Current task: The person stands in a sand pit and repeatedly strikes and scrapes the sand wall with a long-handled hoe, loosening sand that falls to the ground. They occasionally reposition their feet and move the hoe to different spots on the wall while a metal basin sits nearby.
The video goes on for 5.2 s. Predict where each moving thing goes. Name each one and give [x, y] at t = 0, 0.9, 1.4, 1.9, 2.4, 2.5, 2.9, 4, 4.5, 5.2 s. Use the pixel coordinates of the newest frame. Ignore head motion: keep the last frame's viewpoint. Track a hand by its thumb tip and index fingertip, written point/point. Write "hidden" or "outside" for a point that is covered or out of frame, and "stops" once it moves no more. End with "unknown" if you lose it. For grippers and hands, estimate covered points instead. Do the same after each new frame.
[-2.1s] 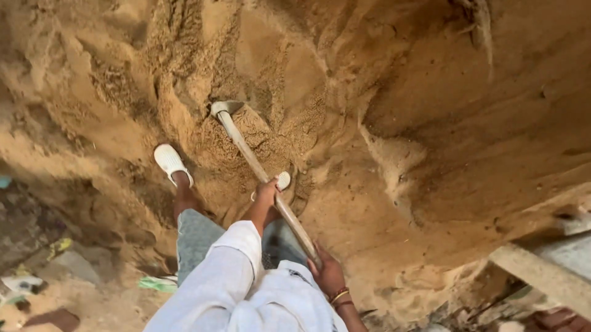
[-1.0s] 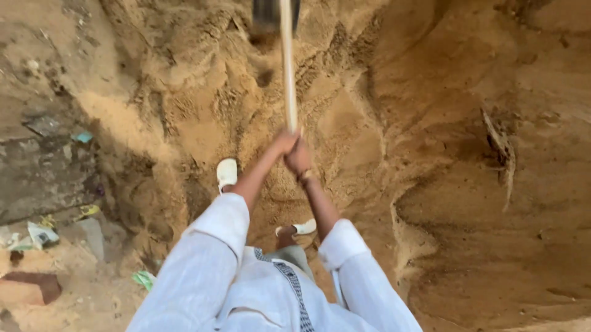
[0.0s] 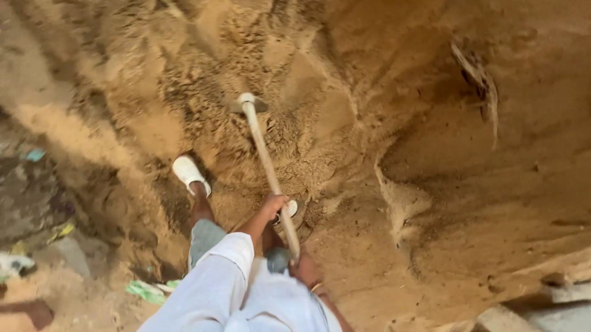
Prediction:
long-handled hoe: [267, 163] [268, 42] [258, 41] [269, 124] [272, 151] [269, 154] [267, 168] [288, 102] [294, 158] [295, 153]
left hand: [289, 193]/[286, 196] [293, 100]/[286, 93] [284, 128]/[285, 136] [300, 192]/[296, 200] [284, 167]/[281, 171] [281, 163]/[279, 171] [287, 191]/[284, 195] [302, 162]/[297, 167] [309, 199]/[305, 201] [313, 181]/[309, 184]
right hand: [291, 257]/[298, 248] [296, 195]/[307, 185] [267, 141]/[270, 137] [283, 202]/[289, 204] [286, 248]/[294, 241] [287, 253]/[294, 247] [301, 283]/[312, 264] [287, 175]/[293, 169] [305, 253]/[314, 244] [309, 275]/[320, 263]

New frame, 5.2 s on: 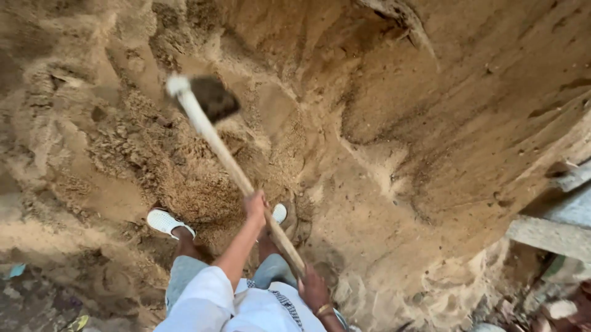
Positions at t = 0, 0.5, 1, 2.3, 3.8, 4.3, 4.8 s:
long-handled hoe: [235, 172] [249, 63] [246, 160] [239, 200] [121, 206] [133, 226] [65, 188]
left hand: [263, 191]/[261, 196] [275, 128]/[273, 131] [273, 202]/[275, 209] [270, 225]/[269, 231] [179, 221]/[175, 222] [180, 242]/[181, 246] [137, 209]/[131, 211]
right hand: [299, 280]/[306, 264] [263, 158]/[270, 147] [261, 237]/[265, 232] [275, 305]/[283, 290] [172, 274]/[183, 257] [197, 310]/[201, 291] [181, 263]/[186, 251]

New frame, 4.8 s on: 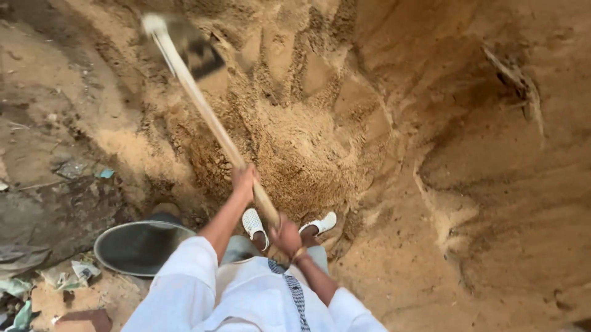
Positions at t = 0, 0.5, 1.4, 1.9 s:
long-handled hoe: [214, 124] [256, 121] [268, 186] [267, 149]
left hand: [254, 163]/[245, 164] [302, 170]/[299, 173] [284, 200]/[278, 202] [296, 181]/[290, 181]
right hand: [270, 225]/[276, 216] [293, 188]/[295, 187] [296, 274]/[301, 271] [327, 255]/[332, 241]

